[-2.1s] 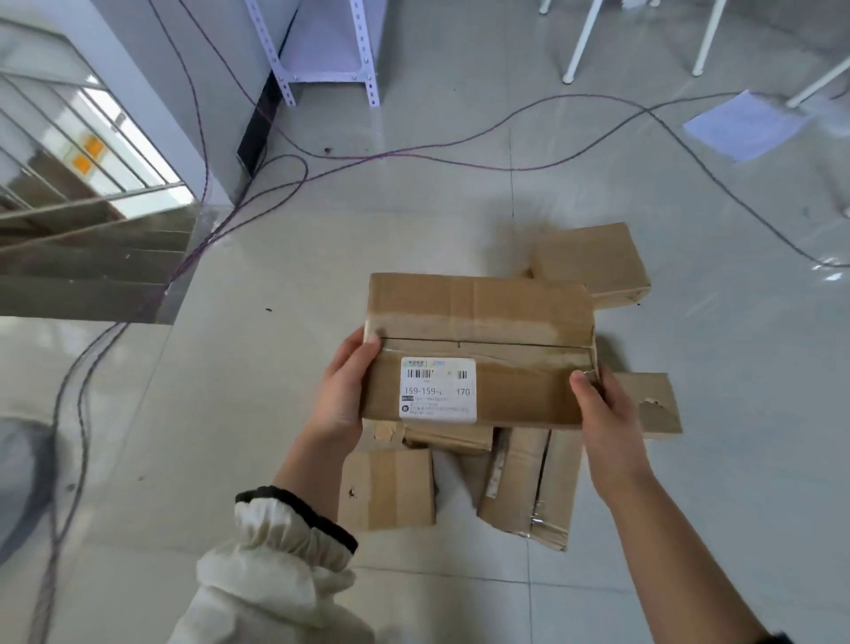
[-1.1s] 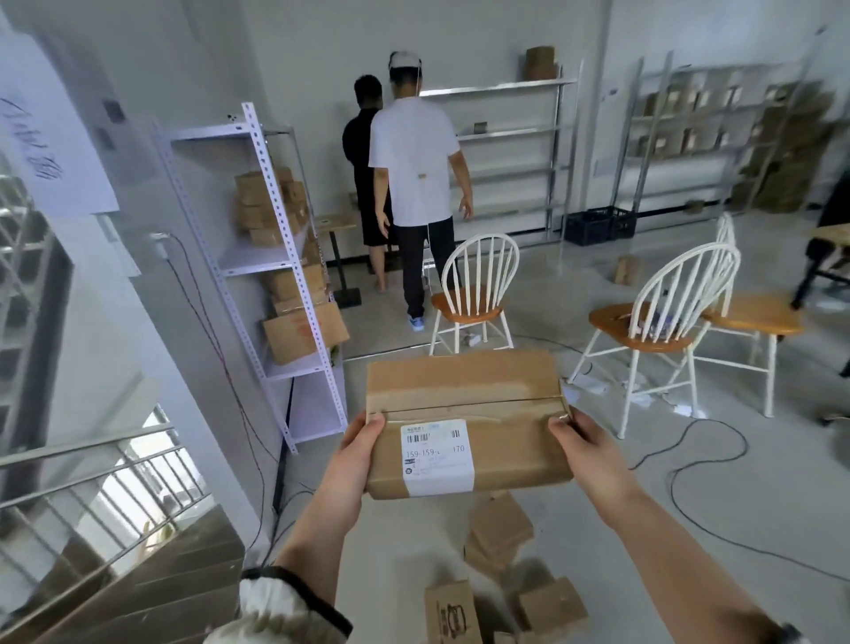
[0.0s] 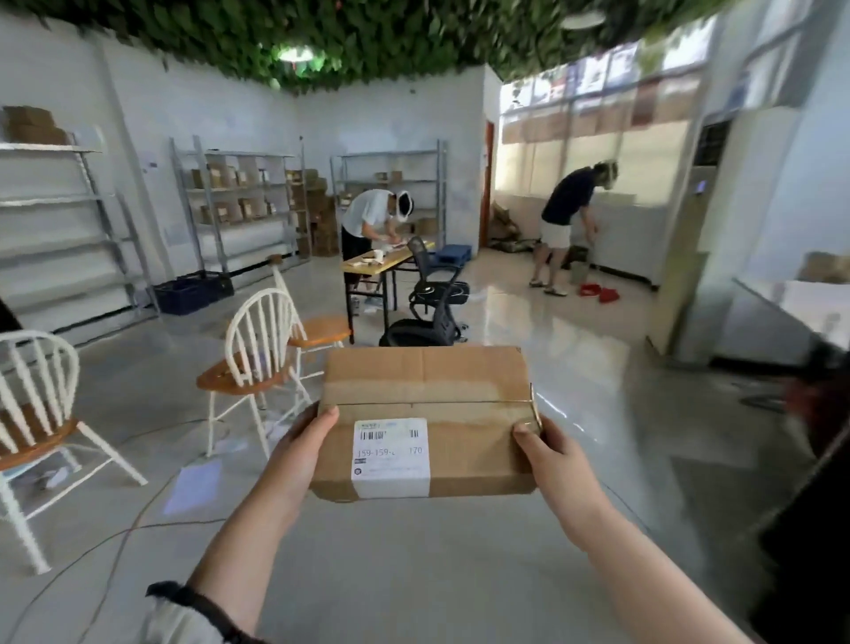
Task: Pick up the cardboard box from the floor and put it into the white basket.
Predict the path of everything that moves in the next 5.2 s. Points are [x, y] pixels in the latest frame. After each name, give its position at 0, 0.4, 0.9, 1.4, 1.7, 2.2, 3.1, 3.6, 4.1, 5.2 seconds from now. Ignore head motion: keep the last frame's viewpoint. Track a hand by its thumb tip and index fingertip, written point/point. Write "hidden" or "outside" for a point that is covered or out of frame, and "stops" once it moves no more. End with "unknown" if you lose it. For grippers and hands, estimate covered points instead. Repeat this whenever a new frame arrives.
wide taped cardboard box with small label: [425, 421] outside hidden hidden hidden hidden outside outside outside hidden
left hand: [337, 408]/[344, 406] [768, 447]/[781, 454] outside unknown
right hand: [521, 426]/[508, 414] outside unknown

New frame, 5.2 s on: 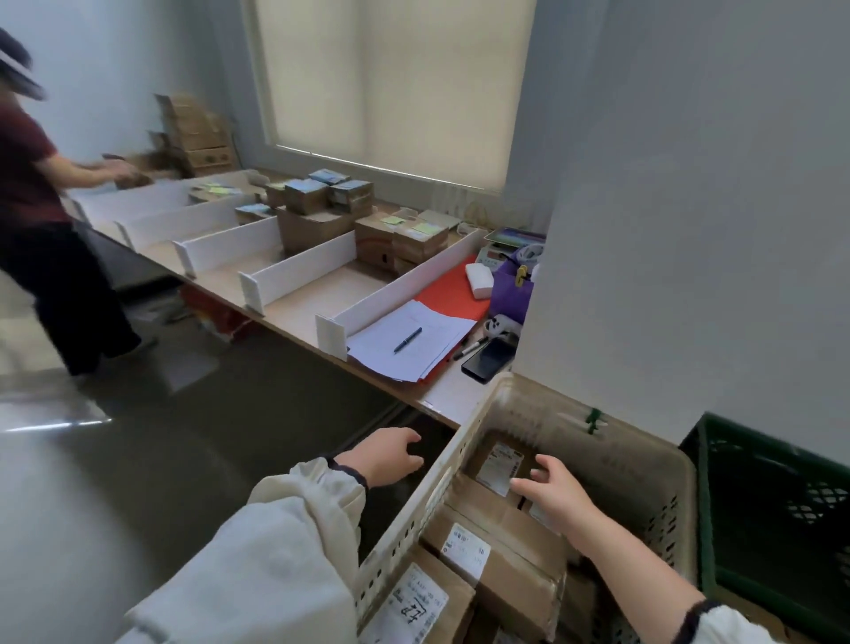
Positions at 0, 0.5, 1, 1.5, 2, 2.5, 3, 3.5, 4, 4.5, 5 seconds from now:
left hand: [423, 456]/[421, 434] [199, 596]/[195, 553] unknown
right hand: [508, 481]/[535, 452] [327, 515]/[328, 475] outside unknown

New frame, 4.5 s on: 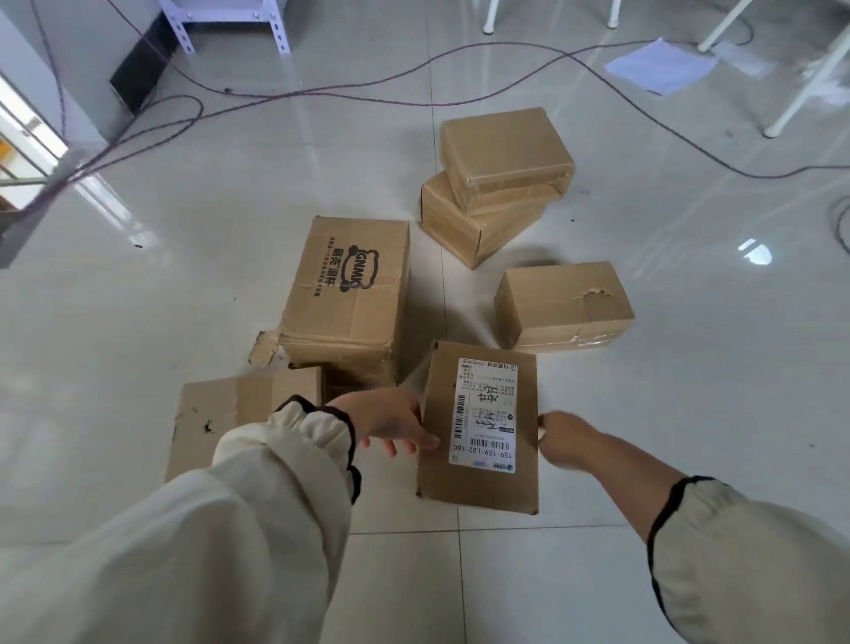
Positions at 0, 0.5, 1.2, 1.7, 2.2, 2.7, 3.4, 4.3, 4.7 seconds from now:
cardboard box with handwritten label: [479, 426] [474, 433] [488, 451] [482, 458] [475, 453] [483, 441] hidden hidden hidden
left hand: [439, 443]/[423, 434] [409, 484]/[381, 489] [402, 426]/[397, 496] [418, 392]/[420, 389] [432, 441]/[427, 445] [441, 434]/[439, 434] unknown
right hand: [549, 437]/[536, 423] [512, 367]/[516, 373] [525, 373]/[524, 369] [531, 468]/[538, 485] [511, 451]/[509, 453] [520, 444]/[508, 449] unknown

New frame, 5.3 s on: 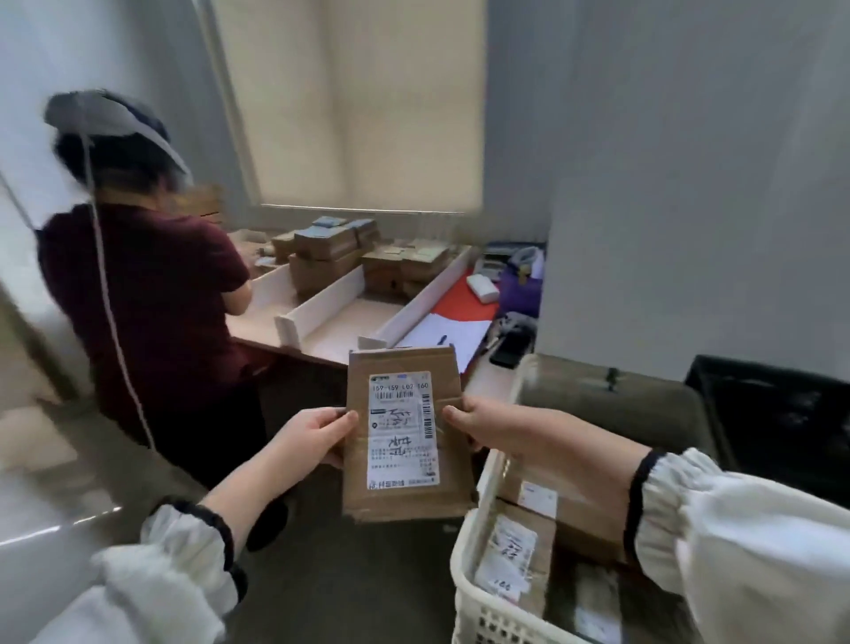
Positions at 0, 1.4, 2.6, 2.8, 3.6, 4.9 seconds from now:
cardboard box with handwritten label: [405, 433] [605, 589] [616, 597] [615, 604] [613, 584] hidden
left hand: [354, 416]/[368, 420] [573, 563]/[561, 568] [587, 572]/[569, 568] [585, 575]/[566, 576] [535, 503]/[530, 506] unknown
right hand: [436, 405]/[435, 416] [627, 589]/[626, 609] [645, 609]/[649, 634] [647, 617]/[652, 643] [620, 532]/[629, 541] unknown

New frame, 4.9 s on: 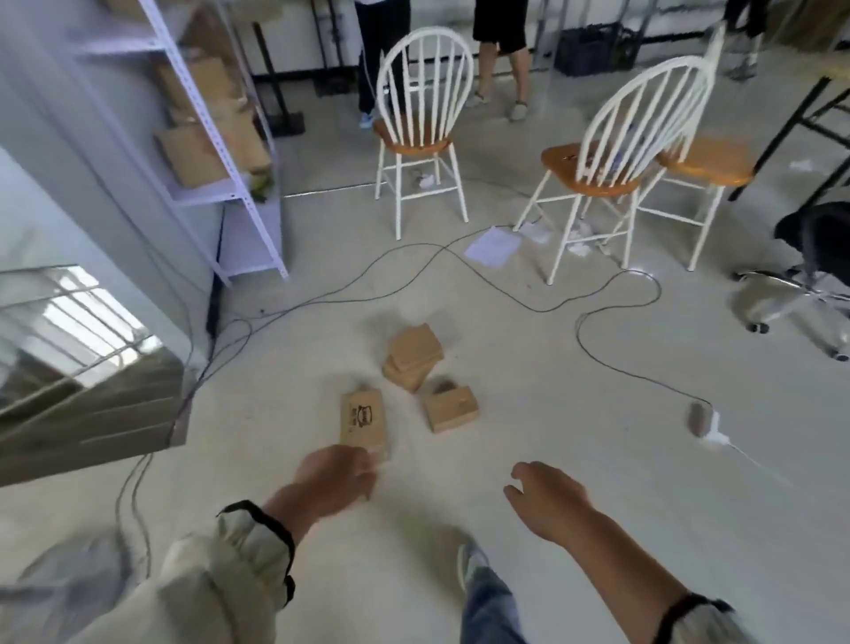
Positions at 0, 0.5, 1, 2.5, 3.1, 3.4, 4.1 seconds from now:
cardboard box with torn QR label: hidden [333, 488] [333, 488] [339, 478] [346, 488] [347, 488] [353, 496]
left hand: [375, 471]/[369, 468] [323, 495]/[320, 495] [297, 517]/[298, 508] [303, 499]/[308, 498] [318, 519]/[320, 516] [320, 518]/[319, 516] [324, 507]/[320, 512]
right hand: [505, 479]/[511, 472] [401, 453]/[400, 454] [363, 475]/[363, 470] [361, 452]/[358, 454] [379, 474]/[376, 474] [377, 465]/[372, 466] [381, 478]/[376, 485]

